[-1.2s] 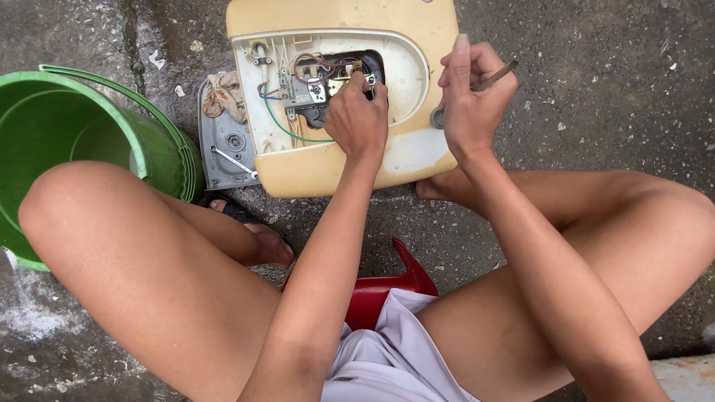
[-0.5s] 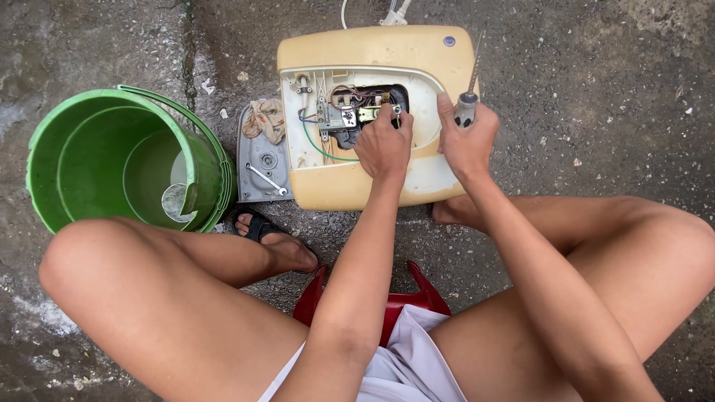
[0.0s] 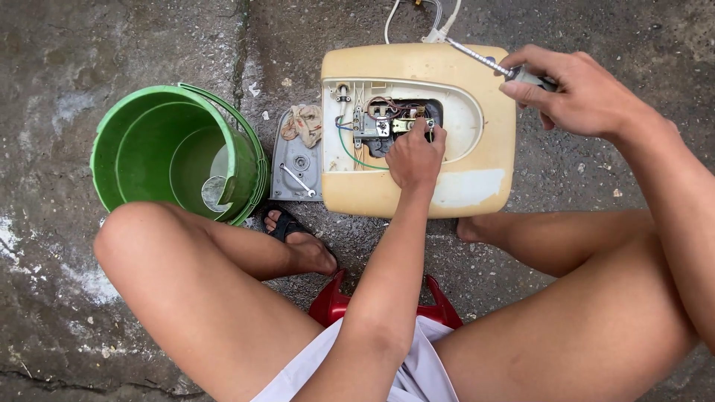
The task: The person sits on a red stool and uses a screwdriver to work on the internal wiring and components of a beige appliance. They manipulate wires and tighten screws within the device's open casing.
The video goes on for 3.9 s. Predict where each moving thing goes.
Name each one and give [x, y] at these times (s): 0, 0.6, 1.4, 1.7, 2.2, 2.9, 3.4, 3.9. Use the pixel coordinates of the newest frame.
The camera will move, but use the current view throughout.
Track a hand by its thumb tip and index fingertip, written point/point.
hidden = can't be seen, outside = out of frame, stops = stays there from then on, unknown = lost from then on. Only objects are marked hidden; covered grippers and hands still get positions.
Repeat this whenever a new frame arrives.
screwdriver with gray handle: [514, 74] [516, 91] [500, 96] [498, 94] [495, 96] [484, 98] [473, 92] hidden
right hand: [506, 89]/[500, 73] [490, 107]/[482, 100] [481, 111]/[472, 103] [476, 112]/[471, 103] [492, 102]/[488, 111] [456, 111]/[461, 124] [457, 121]/[430, 96] [452, 100]/[446, 90]

